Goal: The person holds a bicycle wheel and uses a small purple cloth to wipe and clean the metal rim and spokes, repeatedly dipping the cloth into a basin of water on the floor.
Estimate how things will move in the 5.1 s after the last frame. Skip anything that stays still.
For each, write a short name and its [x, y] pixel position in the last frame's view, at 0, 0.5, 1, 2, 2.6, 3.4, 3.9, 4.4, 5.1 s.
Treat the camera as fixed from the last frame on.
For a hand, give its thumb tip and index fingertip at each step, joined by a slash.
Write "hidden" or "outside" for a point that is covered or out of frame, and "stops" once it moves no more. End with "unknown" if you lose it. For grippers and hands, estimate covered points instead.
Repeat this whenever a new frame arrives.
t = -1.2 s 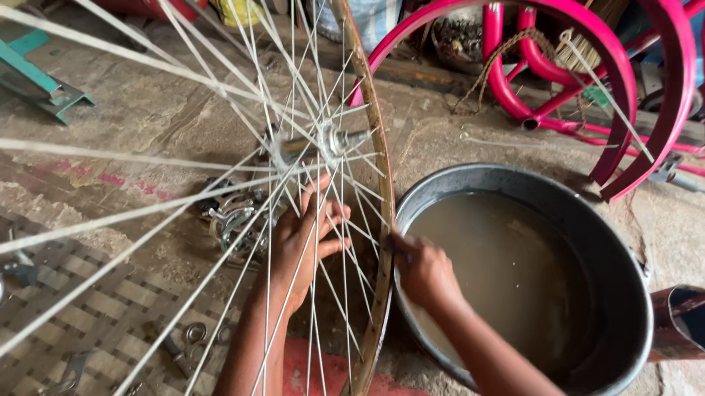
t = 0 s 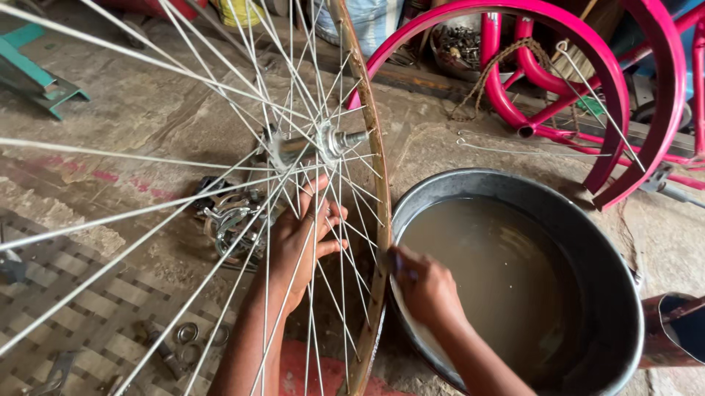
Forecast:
spoked bicycle wheel: [300, 148] [295, 152] [300, 149] [300, 153] [301, 154] [306, 152] [327, 152] [329, 146] [322, 148]
small purple scrubbing cloth: [394, 262] [397, 244] [398, 247] [392, 248] [392, 279] [391, 271] [397, 279] [391, 246] [385, 249]
left hand: [323, 201]/[326, 182] [319, 206]/[321, 186] [324, 201]/[330, 182] [324, 205]/[329, 186] [319, 202]/[327, 184] [280, 198]/[316, 174] [348, 204]/[347, 180] [336, 209]/[356, 199] [333, 208]/[355, 198]
right hand: [400, 265]/[395, 245] [396, 249]/[401, 229] [394, 255]/[404, 233] [387, 256]/[394, 238] [390, 285]/[395, 263] [386, 275]/[392, 254] [397, 287]/[402, 262] [386, 259]/[388, 241] [395, 258]/[381, 241]

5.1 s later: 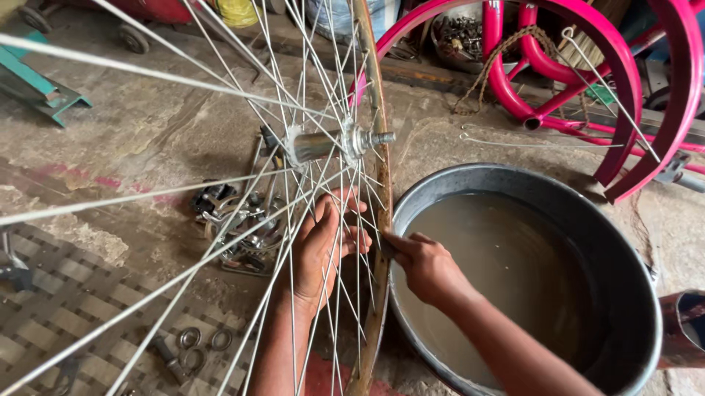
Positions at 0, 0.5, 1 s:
spoked bicycle wheel: [318, 145] [310, 147] [301, 147]
small purple scrubbing cloth: [388, 246] [389, 242] [390, 281]
right hand: [398, 256]/[384, 239] [400, 247]/[382, 235] [398, 288]/[386, 264]

